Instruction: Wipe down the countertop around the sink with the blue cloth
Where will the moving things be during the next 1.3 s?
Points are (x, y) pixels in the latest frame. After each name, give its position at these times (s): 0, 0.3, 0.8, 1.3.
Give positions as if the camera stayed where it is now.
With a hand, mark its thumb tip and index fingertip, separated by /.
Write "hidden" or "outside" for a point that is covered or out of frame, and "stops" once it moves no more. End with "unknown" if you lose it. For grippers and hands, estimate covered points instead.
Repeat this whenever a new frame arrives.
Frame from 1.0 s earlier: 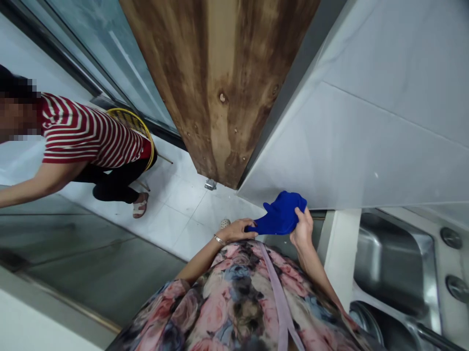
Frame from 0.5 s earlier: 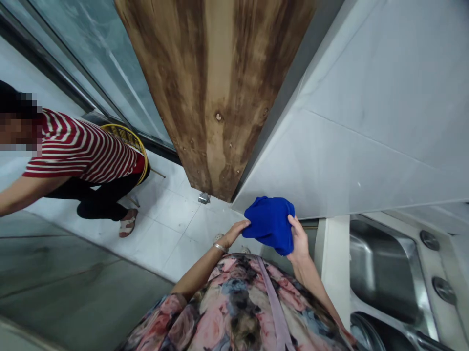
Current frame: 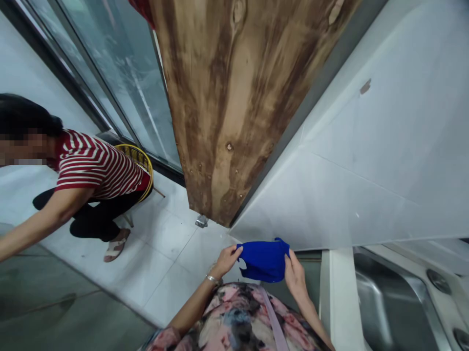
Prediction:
blue cloth: (263, 260) (256, 251) (241, 268) (238, 262)
left hand: (243, 247)/(237, 257) (238, 244)/(233, 254) (229, 274)/(223, 245) (237, 260)/(226, 266)
right hand: (283, 253)/(280, 247) (277, 249)/(274, 243) (255, 258)/(252, 247) (255, 260)/(252, 257)

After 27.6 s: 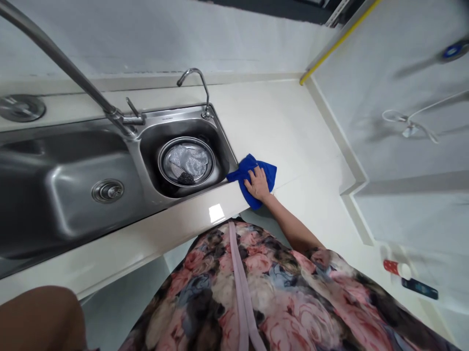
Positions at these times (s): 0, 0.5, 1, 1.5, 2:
blue cloth: (256, 179) (255, 180) (255, 165) (256, 185) (248, 164)
right hand: (245, 179)/(246, 171) (245, 181)/(248, 173) (243, 163)/(247, 154) (245, 189)/(246, 181) (234, 165)/(239, 157)

